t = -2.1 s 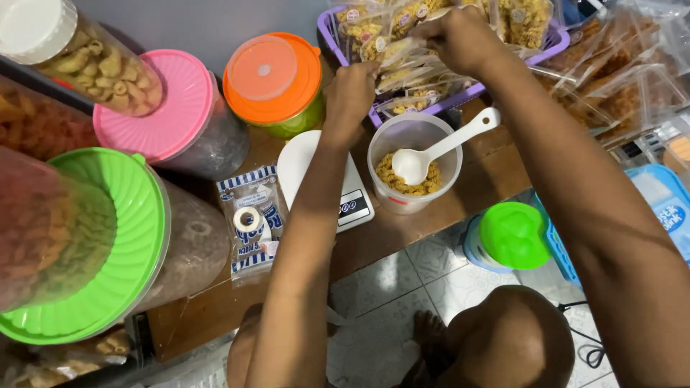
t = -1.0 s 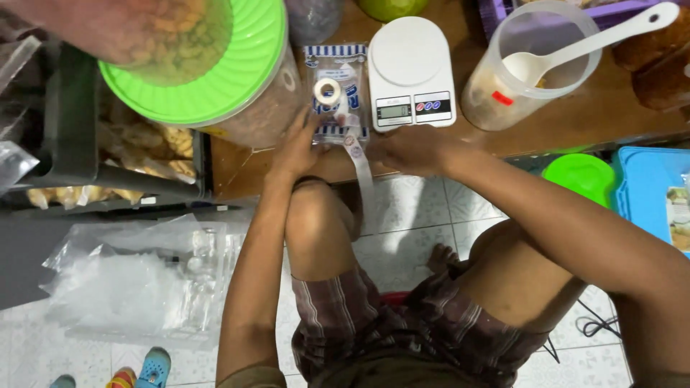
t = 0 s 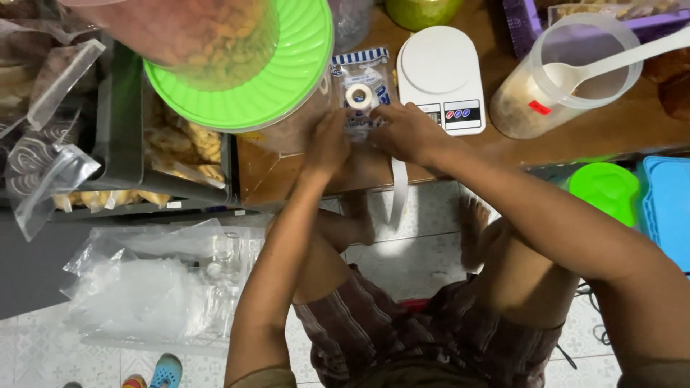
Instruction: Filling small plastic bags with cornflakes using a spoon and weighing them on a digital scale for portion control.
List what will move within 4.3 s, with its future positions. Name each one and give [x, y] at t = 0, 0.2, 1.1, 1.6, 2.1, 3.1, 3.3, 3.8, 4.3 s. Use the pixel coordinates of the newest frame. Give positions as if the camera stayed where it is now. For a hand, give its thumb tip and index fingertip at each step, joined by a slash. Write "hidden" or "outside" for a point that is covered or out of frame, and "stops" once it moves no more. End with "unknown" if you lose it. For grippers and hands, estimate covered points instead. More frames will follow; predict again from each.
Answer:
small clear plastic bag: hidden hidden [362, 124] [425, 60] [446, 53] [407, 69] [408, 78] [412, 74] [409, 70]
left hand: [342, 130]/[351, 112] [340, 130]/[351, 113] [348, 136]/[349, 107] [356, 153]/[357, 136] [361, 150]/[372, 130] [389, 81]/[393, 79] [409, 76]/[405, 70] [420, 82]/[411, 63] [415, 85]/[412, 67]
right hand: [383, 139]/[379, 133] [380, 135]/[375, 130] [382, 127]/[374, 124] [462, 49]/[457, 55] [485, 42]/[483, 43] [436, 85]/[445, 53] [413, 106]/[416, 65] [420, 102]/[421, 62] [421, 96]/[417, 66]

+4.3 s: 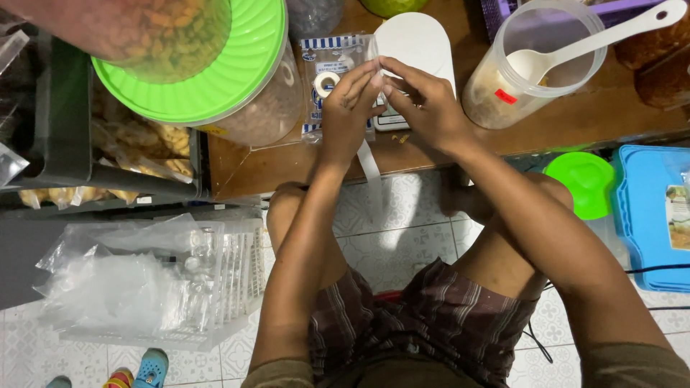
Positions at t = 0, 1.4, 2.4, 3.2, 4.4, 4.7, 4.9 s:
white plastic spoon: [580, 47] [580, 47] [580, 47] [580, 47] [566, 50] [410, 118] [390, 113]
small clear plastic bag: [372, 65] [365, 67] [365, 66] [388, 45] [360, 39] [352, 37] [349, 33]
left hand: [377, 80]/[377, 61] [383, 86]/[381, 97] [374, 82]/[373, 94] [393, 41]/[377, 37] [340, 19]/[354, 18] [327, 17]/[346, 18] [330, 19]/[347, 13]
right hand: [385, 92]/[381, 60] [390, 86]/[392, 75] [401, 64]/[399, 67] [423, 77]/[419, 59] [587, 110]/[591, 96] [420, 177]/[425, 167] [401, 167]/[399, 161]

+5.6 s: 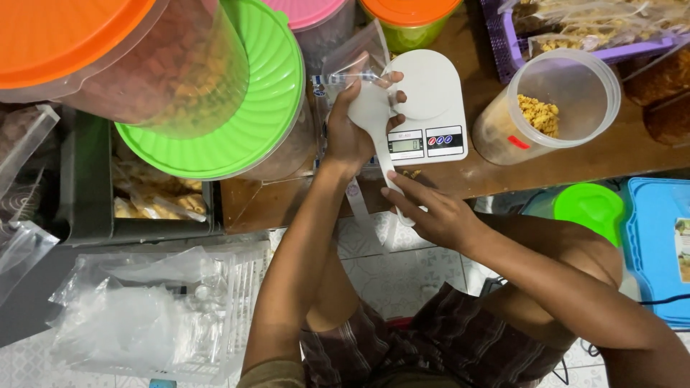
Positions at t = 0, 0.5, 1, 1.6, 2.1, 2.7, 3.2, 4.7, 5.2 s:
white plastic spoon: [381, 145] [384, 134] [383, 152] [392, 149] [411, 113] [405, 121] [389, 115] [432, 120] [435, 101]
small clear plastic bag: [356, 73] [345, 56] [364, 64] [367, 65] [404, 77] [397, 90] [369, 74] [345, 84] [368, 85]
left hand: [358, 82]/[394, 81] [355, 80]/[359, 47] [368, 105]/[388, 59] [377, 93]/[395, 70] [423, 113]/[430, 118] [417, 98]/[443, 103] [393, 88]/[413, 96] [349, 73]/[361, 60] [379, 85]/[331, 71]
right hand: [403, 198]/[387, 191] [428, 190]/[394, 173] [398, 198]/[378, 198] [400, 189]/[385, 191] [410, 167]/[395, 170] [406, 172]/[392, 176] [402, 176]/[392, 174] [416, 179]/[406, 168] [420, 139]/[410, 145]

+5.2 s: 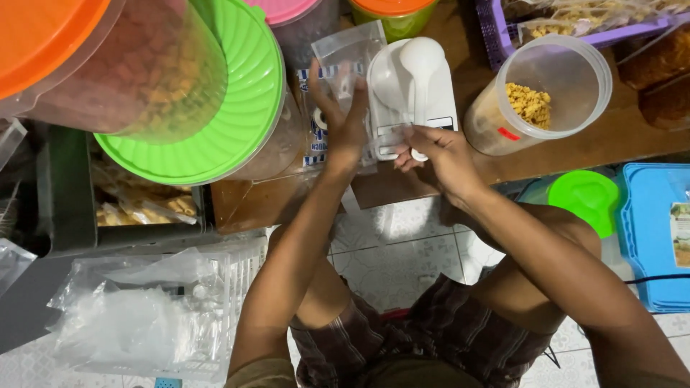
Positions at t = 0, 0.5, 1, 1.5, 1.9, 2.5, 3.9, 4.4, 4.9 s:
white plastic spoon: [420, 95] [416, 91] [427, 76] [415, 78] [500, 28] [633, 88] [557, 120] [576, 92] [611, 77]
small clear plastic bag: [350, 81] [368, 79] [382, 126] [400, 141] [393, 120] [491, 158] [486, 196] [491, 173] [450, 118]
left hand: [359, 82]/[313, 67] [372, 107]/[365, 58] [368, 156]/[380, 82] [414, 158]/[410, 111] [414, 138]/[395, 95] [510, 183]/[509, 132] [497, 217]/[506, 172] [503, 195]/[513, 147] [478, 135]/[453, 91]
right hand: [406, 135]/[396, 140] [419, 128]/[410, 133] [424, 122]/[417, 129] [417, 126]/[413, 136] [526, 100]/[509, 86] outside/[632, 94] [573, 112]/[566, 137] [657, 72]/[619, 82] outside/[681, 78]

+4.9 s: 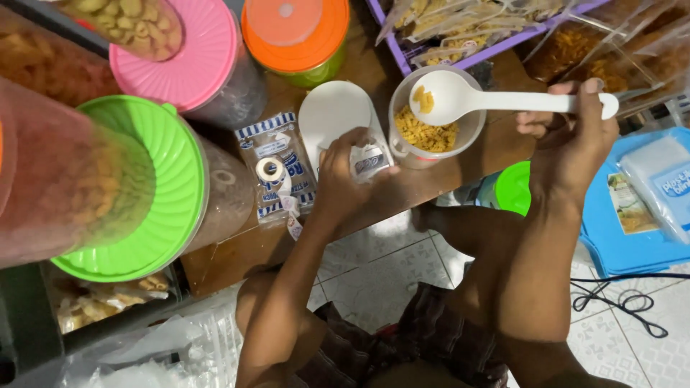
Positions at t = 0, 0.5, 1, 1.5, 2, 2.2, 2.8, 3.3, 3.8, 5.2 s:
white plastic spoon: [496, 100] [421, 137] [474, 109] [463, 117] [433, 134] [444, 144] [449, 148] [452, 152] [458, 154] [493, 91]
small clear plastic bag: [370, 160] [358, 149] [367, 153] [415, 188] [413, 215] [413, 215] [413, 215] [414, 213] [417, 212] [361, 139]
left hand: [395, 172]/[368, 133] [390, 163]/[342, 119] [393, 171]/[373, 124] [434, 214]/[429, 158] [434, 238]/[432, 188] [432, 237]/[431, 187] [433, 235]/[432, 186] [434, 235]/[430, 187] [435, 231]/[434, 185] [386, 154]/[355, 120]
right hand: [587, 84]/[552, 92] [494, 159]/[464, 143] [575, 113]/[540, 104] [479, 123]/[478, 120] [442, 158]/[443, 152] [451, 150]/[452, 147] [458, 151]/[462, 156] [457, 154]/[466, 159] [460, 141]/[479, 159] [576, 71]/[549, 80]

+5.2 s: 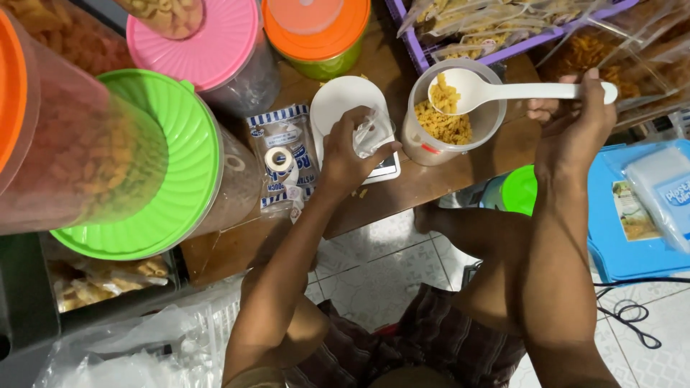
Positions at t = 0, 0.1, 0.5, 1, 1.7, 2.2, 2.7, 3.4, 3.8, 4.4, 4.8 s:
white plastic spoon: [507, 91] [501, 89] [439, 108] [404, 145] [413, 141] [521, 100] [479, 123] [462, 142] [461, 137] [452, 139] [455, 151]
small clear plastic bag: [372, 133] [370, 130] [360, 124] [353, 119] [359, 121] [386, 148] [427, 198] [431, 222] [433, 220] [428, 212] [427, 206]
clear tub of cornflakes: [453, 113] [453, 113] [453, 113] [453, 113] [453, 113] [453, 113] [453, 113] [464, 147] [454, 144] [452, 135] [447, 128]
left hand: [397, 149]/[367, 114] [398, 148]/[363, 107] [386, 136]/[343, 103] [380, 134]/[333, 99] [381, 138]/[343, 96] [414, 165]/[394, 112] [445, 222]/[444, 173] [446, 242]/[448, 195] [450, 243]/[452, 196] [445, 234]/[445, 186] [444, 228]/[444, 180]
right hand: [591, 72]/[563, 81] [585, 75]/[560, 83] [517, 107]/[506, 107] [435, 165]/[434, 161] [458, 168]/[451, 157] [602, 111]/[578, 112] [481, 142]/[483, 138] [466, 168]/[461, 162] [468, 168]/[465, 160] [465, 158]/[457, 154] [471, 155]/[461, 152]

